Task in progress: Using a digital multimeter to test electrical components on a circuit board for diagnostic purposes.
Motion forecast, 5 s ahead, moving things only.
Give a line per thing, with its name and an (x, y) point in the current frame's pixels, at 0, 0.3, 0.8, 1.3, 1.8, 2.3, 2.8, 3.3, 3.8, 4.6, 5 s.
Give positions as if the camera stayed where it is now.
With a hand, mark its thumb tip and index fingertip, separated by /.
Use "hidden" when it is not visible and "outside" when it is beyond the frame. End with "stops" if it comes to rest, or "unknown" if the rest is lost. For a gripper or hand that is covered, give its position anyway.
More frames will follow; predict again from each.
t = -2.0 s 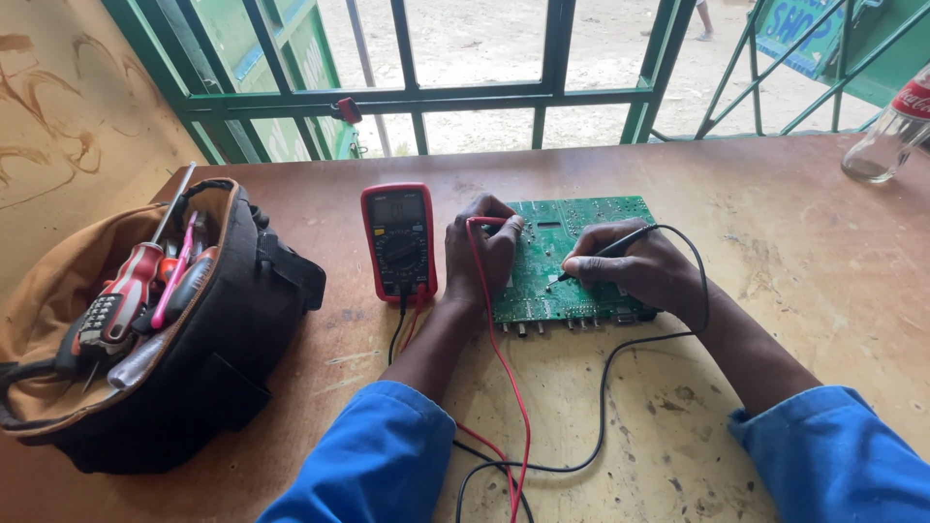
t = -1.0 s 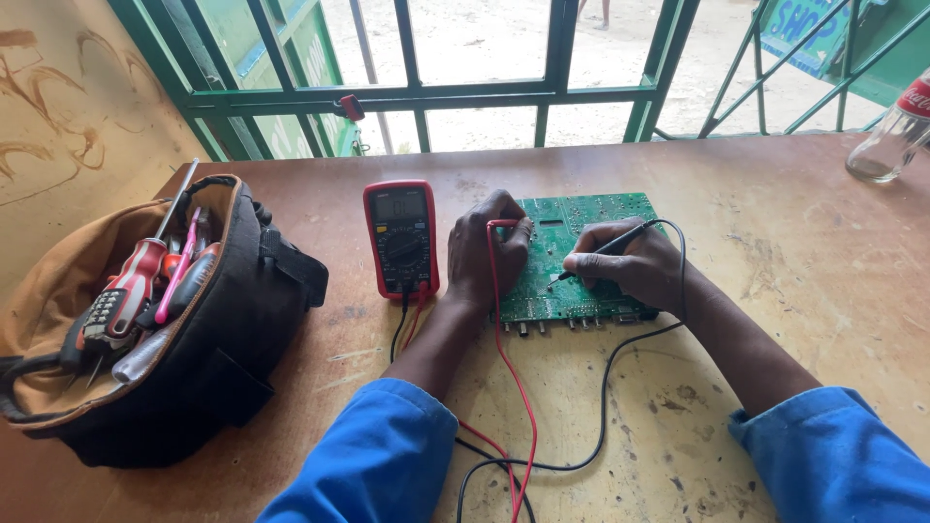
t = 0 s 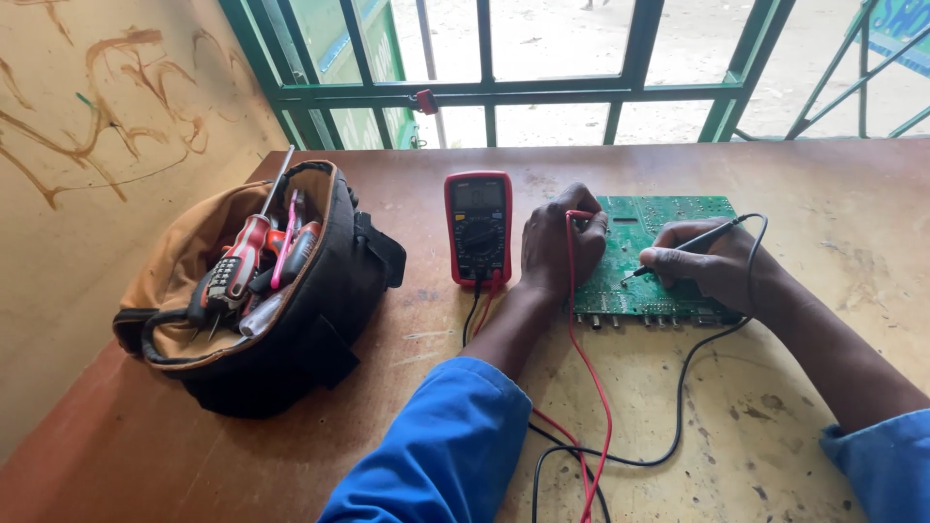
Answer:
red multimeter probe: (583, 215) (578, 217) (581, 217) (579, 214) (578, 214) (578, 214) (579, 213) (576, 213) (576, 214) (573, 213) (563, 211)
black multimeter probe: (683, 248) (673, 248) (674, 252) (677, 252) (684, 252) (675, 251) (660, 263) (651, 261) (646, 263) stops
left hand: (601, 217)/(598, 219) (593, 219)/(592, 222) (597, 220)/(596, 223) (596, 218)/(595, 221) (598, 218)/(594, 220) (598, 217)/(595, 219) (599, 217)/(596, 219) (596, 217)/(597, 217) (595, 217)/(595, 220) (598, 215)/(593, 220) (583, 224)/(588, 230)
right hand: (641, 257)/(657, 278) (634, 255)/(652, 278) (635, 258)/(652, 281) (633, 258)/(656, 284) (642, 258)/(653, 280) (632, 263)/(632, 265) (622, 271)/(621, 282) (619, 271)/(607, 268) (619, 275)/(604, 271) stops

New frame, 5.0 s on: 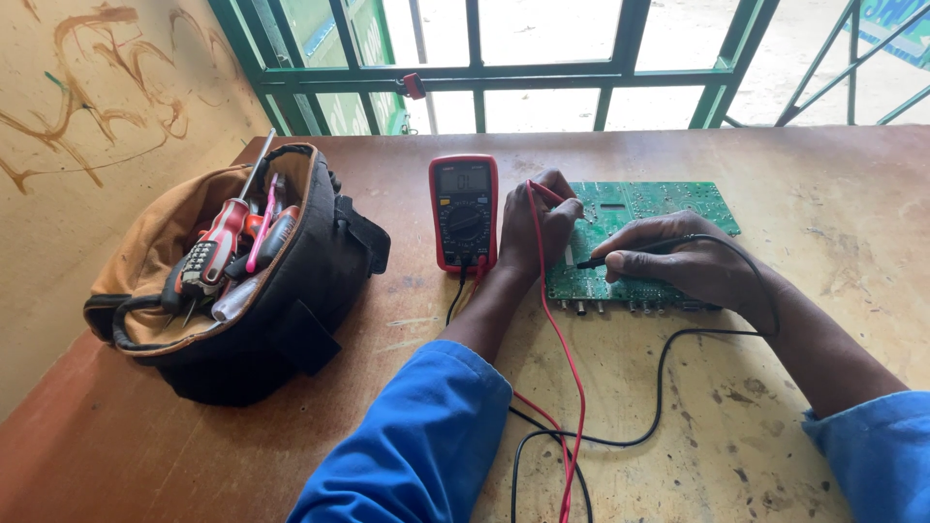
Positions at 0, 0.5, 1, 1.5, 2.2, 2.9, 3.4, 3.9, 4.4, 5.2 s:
left hand: (573, 208)/(578, 214) (579, 205)/(576, 210) (586, 197)/(586, 194) (586, 198)/(587, 194) (585, 198)/(587, 195) (585, 198)/(584, 203) stops

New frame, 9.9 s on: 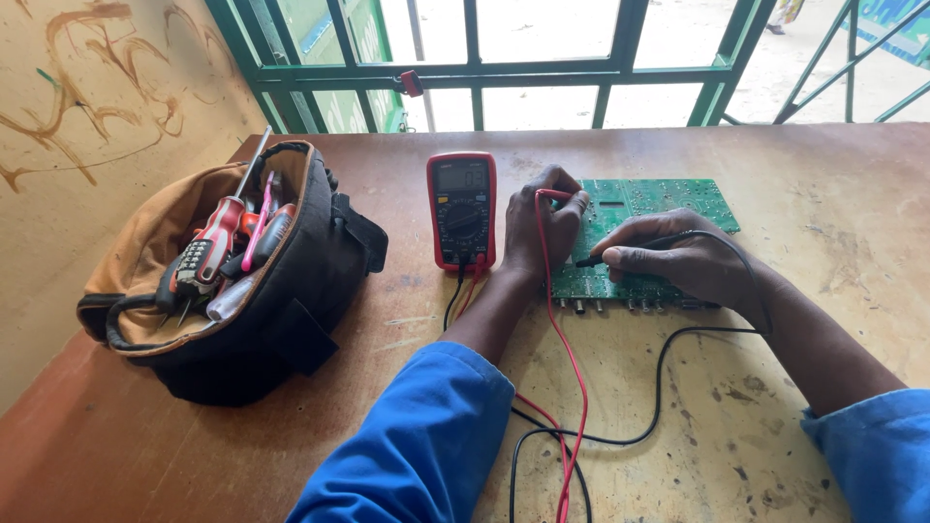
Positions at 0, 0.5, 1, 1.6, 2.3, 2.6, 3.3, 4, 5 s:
black multimeter probe: (634, 247) (633, 247) (633, 247) (634, 248) (634, 248) (639, 243) (656, 233) (656, 234) (671, 224)
right hand: (605, 257)/(595, 257) (604, 257)/(594, 259) (605, 258)/(596, 261) (605, 258)/(597, 260) (605, 257)/(597, 260) (610, 251)/(598, 255) (630, 245)/(622, 253) (630, 244)/(621, 255) (648, 229)/(639, 240)

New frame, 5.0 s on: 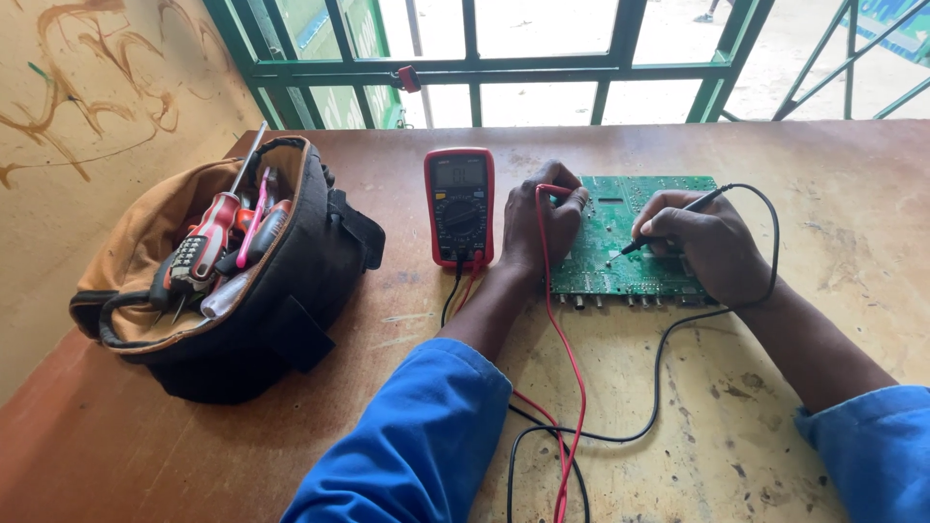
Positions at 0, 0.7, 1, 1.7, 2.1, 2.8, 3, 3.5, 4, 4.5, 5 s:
red multimeter probe: (558, 190) (558, 190) (559, 190) (559, 191) (559, 191) (558, 190) (557, 190) (558, 192) (561, 191) (567, 192) (589, 197)
left hand: (584, 191)/(579, 199) (583, 190)/(580, 197) (582, 191)/(580, 198) (584, 192)/(580, 197) (586, 192)/(582, 189) (585, 191)/(584, 190) (584, 193)/(583, 192) (583, 194)/(582, 192) (586, 194)/(585, 190) (588, 195)/(587, 191) (615, 208)/(615, 200)

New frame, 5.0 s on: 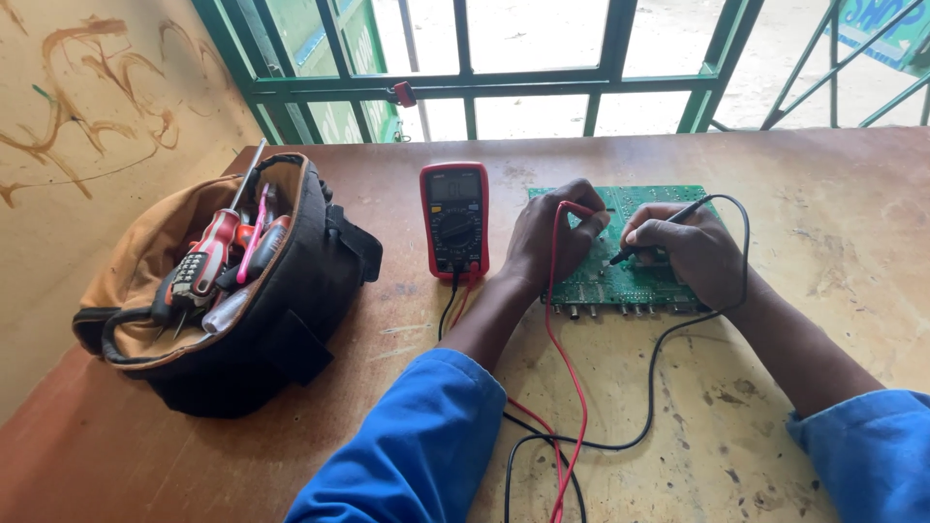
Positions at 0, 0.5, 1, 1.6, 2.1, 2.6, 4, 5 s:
red multimeter probe: (581, 209) (585, 211) (580, 210) (550, 201) (542, 202) stops
left hand: (606, 219)/(606, 212) (611, 224)/(614, 215) (607, 221)/(609, 212) (580, 204)/(579, 200) (571, 213)/(568, 211) (569, 218)/(568, 217) stops

